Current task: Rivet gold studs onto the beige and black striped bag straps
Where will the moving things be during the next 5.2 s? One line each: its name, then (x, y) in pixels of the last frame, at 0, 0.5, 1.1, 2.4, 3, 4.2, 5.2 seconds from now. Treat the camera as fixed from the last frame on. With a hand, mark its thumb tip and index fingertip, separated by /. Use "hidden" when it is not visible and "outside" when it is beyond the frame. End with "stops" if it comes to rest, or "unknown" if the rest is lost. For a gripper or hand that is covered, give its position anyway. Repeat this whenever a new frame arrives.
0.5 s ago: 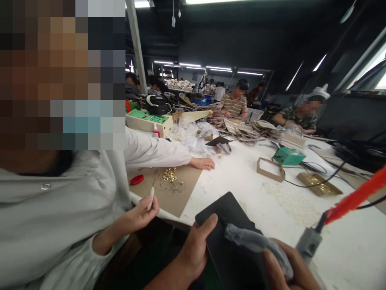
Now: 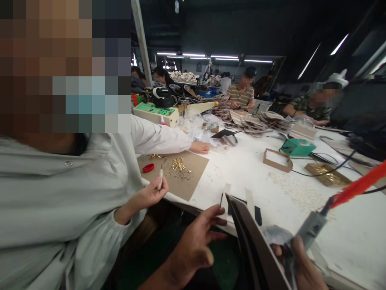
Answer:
beige and black striped bag panel: (231, 229) (221, 234) (209, 219) (213, 222) (213, 221) (215, 225) (231, 254)
left hand: (210, 260)/(221, 209) (153, 175)/(158, 175) (136, 168)/(138, 162) (202, 191)/(207, 192) (203, 191)/(207, 191) (204, 191)/(208, 191) (232, 222)/(233, 221)

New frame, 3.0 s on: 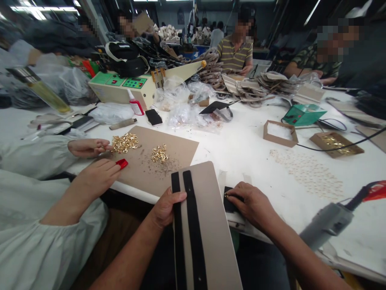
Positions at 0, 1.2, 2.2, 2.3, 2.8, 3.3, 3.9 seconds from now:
beige and black striped bag panel: (204, 232) (206, 237) (229, 269) (231, 262) (231, 250) (230, 244) (229, 242)
left hand: (187, 196)/(194, 192) (188, 197)/(195, 192) (228, 232)/(229, 227) (232, 210)/(228, 207) (227, 197)/(227, 196) (226, 195)/(226, 195) (226, 195)/(222, 185)
right hand: (230, 197)/(226, 197) (230, 199)/(227, 200) (238, 225)/(237, 225) (239, 209)/(238, 208) (236, 196)/(238, 197) (235, 193)/(239, 197) (233, 195)/(237, 197)

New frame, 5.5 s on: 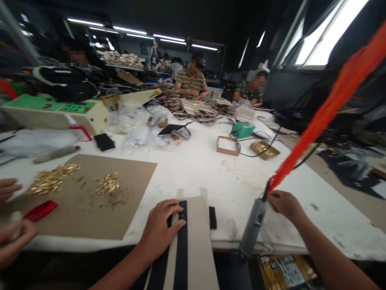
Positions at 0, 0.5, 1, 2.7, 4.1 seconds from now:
beige and black striped bag panel: (186, 248) (185, 272) (185, 274) (188, 279) (185, 269)
gray electric screwdriver: (253, 227) (253, 227) (253, 227) (251, 225) (186, 191)
left hand: (181, 221)/(181, 212) (185, 230)/(183, 217) (185, 230)/(183, 219) (187, 228)/(185, 219) (187, 226)/(185, 219)

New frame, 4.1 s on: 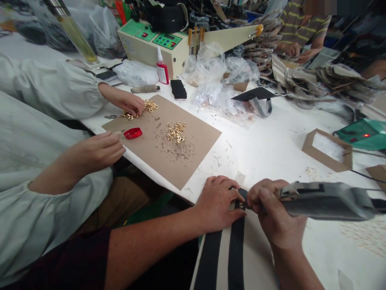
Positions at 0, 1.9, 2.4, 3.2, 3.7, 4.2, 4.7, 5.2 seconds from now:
beige and black striped bag panel: (235, 251) outside (185, 217) (192, 239) (198, 259) (196, 263) (198, 261) (203, 269)
gray electric screwdriver: (317, 201) hidden hidden hidden hidden hidden hidden outside
small gold stud: hidden hidden hidden (246, 193) (242, 205) stops
left hand: (247, 214)/(244, 204) outside/(190, 226) (70, 114)/(90, 119) (179, 228)/(182, 207) (187, 249)/(190, 216) (184, 251)/(190, 219) (187, 250)/(190, 216) (191, 259)/(195, 222)
right hand: (259, 189)/(264, 205) (275, 213)/(272, 198) (179, 140)/(177, 135) (248, 193)/(249, 195) (243, 208)/(239, 206) (242, 208)/(239, 205) stops

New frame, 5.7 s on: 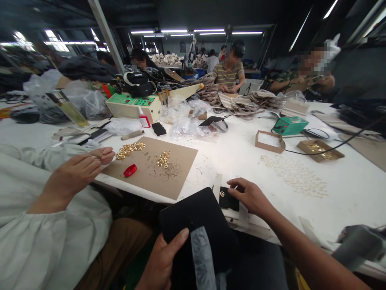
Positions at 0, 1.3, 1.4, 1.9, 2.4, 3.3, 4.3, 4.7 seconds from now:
beige and black striped bag panel: (199, 238) (227, 243) (224, 239) (223, 233) (223, 233) (228, 211) (225, 225) (225, 230)
left hand: (188, 229)/(191, 217) (225, 206)/(224, 201) (223, 199)/(223, 197) (224, 193)/(223, 193) (222, 193)/(221, 188) (221, 197)/(222, 189) (223, 202)/(222, 192) (226, 202)/(223, 192)
right hand: (231, 189)/(228, 186) (231, 200)/(233, 204) (229, 196)/(232, 201) (229, 192)/(232, 198) (229, 192)/(233, 198) (252, 184)/(252, 183) (287, 195)/(289, 200) (292, 199)/(293, 200)

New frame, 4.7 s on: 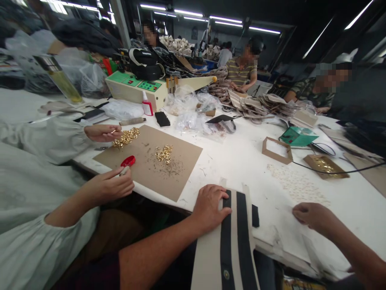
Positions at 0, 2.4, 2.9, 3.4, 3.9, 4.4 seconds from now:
beige and black striped bag panel: (228, 243) (228, 251) (227, 249) (228, 250) (226, 247) (227, 247)
gray electric screwdriver: hidden (369, 276) (291, 187) (268, 179) (260, 176) (255, 175)
right hand: (295, 214)/(295, 215) (342, 261)/(342, 273) (257, 188)/(258, 185) (241, 183)/(243, 186) (233, 185)/(237, 188) (230, 185)/(235, 189)

